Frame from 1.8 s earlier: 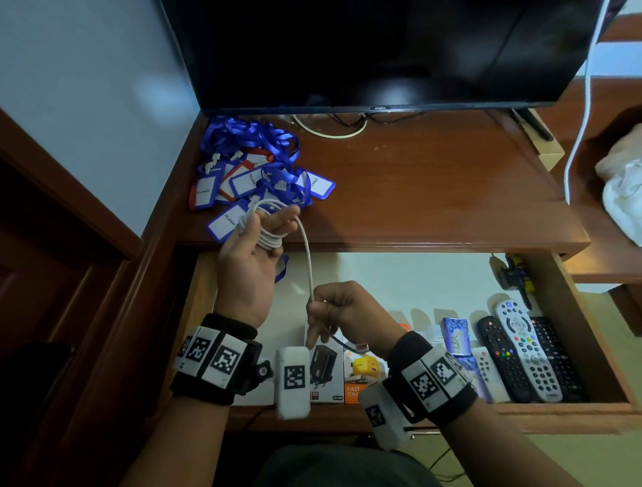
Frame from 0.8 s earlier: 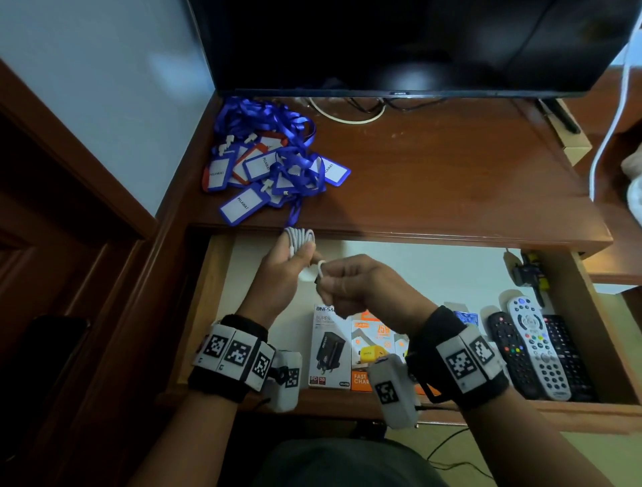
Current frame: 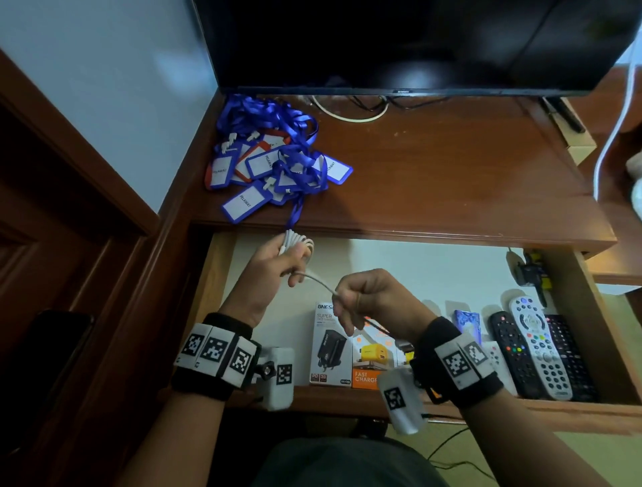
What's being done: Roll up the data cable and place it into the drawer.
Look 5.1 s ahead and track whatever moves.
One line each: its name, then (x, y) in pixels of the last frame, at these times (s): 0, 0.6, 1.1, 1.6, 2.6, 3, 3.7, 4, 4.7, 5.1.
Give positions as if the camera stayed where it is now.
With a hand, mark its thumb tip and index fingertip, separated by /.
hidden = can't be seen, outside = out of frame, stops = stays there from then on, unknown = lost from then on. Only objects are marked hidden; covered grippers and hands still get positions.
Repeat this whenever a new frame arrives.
white data cable: (297, 245) (332, 282) (334, 272) (345, 278) (343, 271) (342, 281) (339, 270) (345, 275) stops
left hand: (299, 243)/(308, 257) (330, 255)/(334, 284) (334, 240)/(340, 282) (337, 249)/(342, 251) (337, 268)/(343, 265) (336, 275)/(341, 268) (338, 264)/(338, 266) (339, 268)/(340, 260) (343, 274)/(346, 269) (339, 275)/(342, 263)
right hand: (333, 293)/(337, 312) (356, 265)/(350, 269) (344, 280)/(346, 282) (355, 270)/(358, 282) (347, 274)/(357, 277) (367, 260)/(366, 263) (340, 265)/(342, 272) (351, 282)/(353, 279) (351, 288)/(359, 285) (345, 285)/(352, 274)

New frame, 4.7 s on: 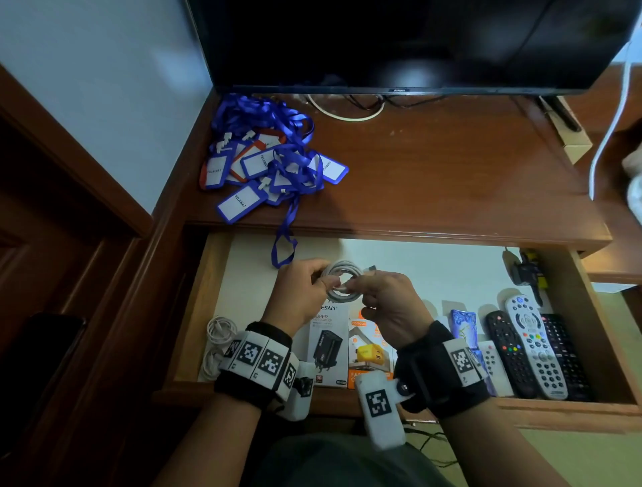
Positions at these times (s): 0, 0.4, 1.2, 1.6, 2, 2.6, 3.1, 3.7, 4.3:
white data cable: (342, 281) (338, 279) (328, 258) (329, 258) (330, 261) (325, 266) (337, 279) (331, 275) (318, 261)
left hand: (338, 275)/(341, 269) (334, 276)/(337, 264) (321, 258)/(317, 246) (326, 257)/(320, 249) (323, 264)/(325, 262) (314, 266)/(321, 262) (328, 278)/(337, 259) (323, 269)/(330, 255) (310, 253)/(316, 241)
right hand: (346, 290)/(354, 286) (339, 286)/(346, 275) (348, 276)/(351, 285) (338, 276)/(344, 287) (339, 269)/(338, 265) (330, 287)/(318, 279) (348, 296)/(333, 290) (343, 289)/(335, 274) (318, 260)/(319, 258)

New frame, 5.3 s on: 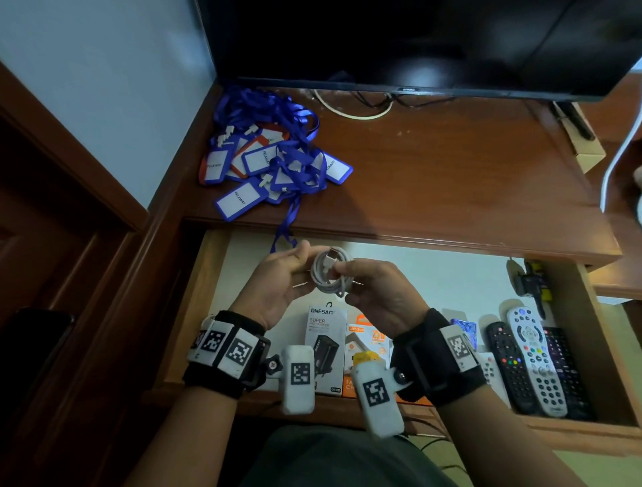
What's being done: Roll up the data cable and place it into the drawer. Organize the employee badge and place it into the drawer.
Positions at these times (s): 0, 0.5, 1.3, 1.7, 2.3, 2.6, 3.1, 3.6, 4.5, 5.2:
white data cable: (330, 270) (344, 269) (256, 297) (244, 292) hidden hidden hidden hidden (226, 303) (226, 303)
blue badge with lanyard: (241, 200) (241, 200) (241, 200) (241, 200) (237, 203) (241, 209) (292, 193) (456, 217) (457, 245) (391, 316)
left hand: (307, 243)/(330, 252) (339, 260)/(337, 257) (254, 288)/(245, 294) (240, 283)/(233, 281) (231, 301)/(245, 296) (240, 302)/(246, 284) (276, 229)/(270, 189) (278, 202)/(282, 196) (360, 217)/(368, 244) (407, 289)/(402, 278)
right hand: (334, 269)/(331, 270) (350, 266)/(346, 270) (317, 249)/(314, 255) (276, 219)/(271, 224) (244, 230)/(240, 197) (253, 220)/(244, 208) (290, 191)/(286, 177) (467, 215)/(461, 210) (460, 254)/(459, 245) (440, 285)/(427, 266)

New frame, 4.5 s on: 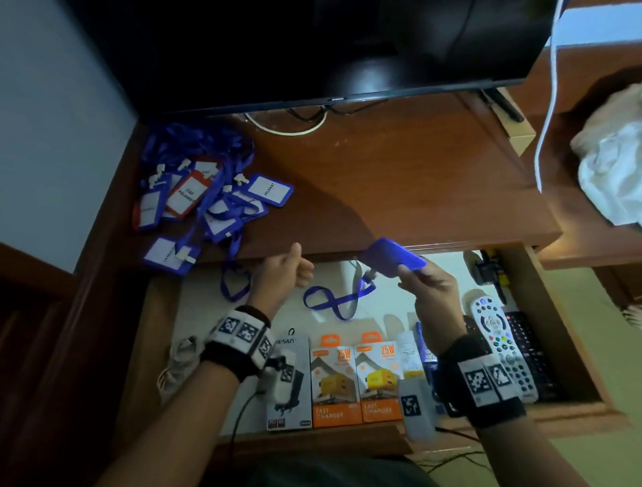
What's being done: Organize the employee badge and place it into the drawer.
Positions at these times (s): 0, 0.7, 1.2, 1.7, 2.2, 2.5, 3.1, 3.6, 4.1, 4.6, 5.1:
blue badge with lanyard: (393, 258) (339, 344) (311, 321) (287, 296) (293, 315) (284, 312) (276, 316) (303, 343) (307, 363) (300, 361) (303, 388)
left hand: (295, 244)/(310, 270) (348, 315)/(345, 302) (315, 291)/(313, 276) (265, 285)/(260, 267) (267, 334)/(276, 311) (263, 329)/(262, 328) (271, 326)/(266, 321) (284, 349)/(284, 345) (280, 358)/(284, 351) (272, 353)/(274, 346) (271, 380)/(280, 367)
right hand: (397, 267)/(392, 259) (375, 308)/(363, 288) (314, 327)/(311, 302) (315, 302)/(313, 317) (315, 284)/(319, 307) (317, 285)/(323, 321) (283, 322)/(283, 355) (302, 282)/(293, 292) (309, 293)/(302, 299) (273, 319)/(281, 336) (270, 331)/(300, 341)

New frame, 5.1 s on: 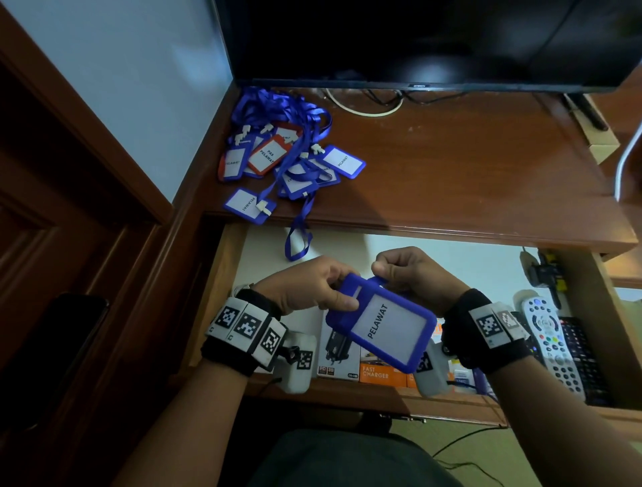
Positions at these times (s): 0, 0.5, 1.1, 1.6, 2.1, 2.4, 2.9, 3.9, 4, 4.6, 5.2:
blue badge with lanyard: (383, 322) (357, 247) (340, 247) (358, 309) (349, 303) (367, 284) (336, 233) (301, 347) (302, 348) (308, 360) (304, 357)
blue badge with lanyard: (250, 206) (250, 206) (250, 206) (250, 206) (250, 206) (250, 206) (250, 206) (250, 206) (250, 206) (251, 210) (295, 225)
left hand: (362, 305)/(367, 299) (335, 249)/(344, 242) (326, 248)/(318, 252) (335, 291)/(334, 294) (335, 287)/(328, 289) (337, 263)/(346, 263) (308, 238)/(316, 225) (302, 316)/(294, 316) (305, 319)/(297, 315) (312, 322)/(307, 320) (310, 276)/(305, 265)
right hand: (363, 265)/(384, 282) (356, 272)/(354, 287) (343, 266)/(340, 290) (365, 259)/(356, 267) (372, 253)/(363, 259) (360, 243)/(368, 253) (346, 255)/(345, 262) (270, 236)/(251, 196) (271, 238)/(254, 200) (278, 225)/(268, 215) (307, 224)/(307, 221)

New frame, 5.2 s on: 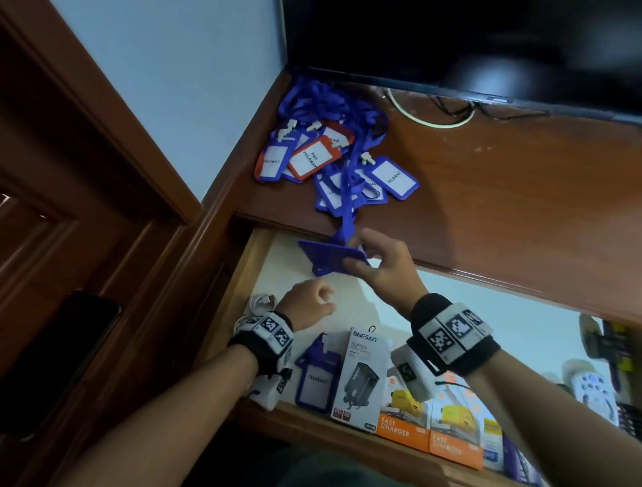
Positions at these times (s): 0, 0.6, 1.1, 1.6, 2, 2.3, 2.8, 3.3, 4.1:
blue badge with lanyard: (332, 256) (428, 212) (503, 281) (440, 320) (444, 340) (418, 359) (418, 348) (419, 351) (428, 376)
left hand: (337, 305)/(333, 290) (382, 230)/(382, 234) (380, 228)/(392, 215) (444, 351)/(467, 303) (472, 346)/(472, 328) (463, 343)/(456, 335) (451, 320)/(444, 324) (467, 317)/(461, 325) (485, 368)/(481, 375)
right hand: (348, 262)/(348, 260) (463, 208)/(450, 205) (530, 278)/(527, 289) (455, 330)/(455, 341) (479, 366)/(475, 361) (511, 364)/(513, 369) (526, 345)/(554, 352) (525, 328)/(518, 297) (521, 346)/(535, 364)

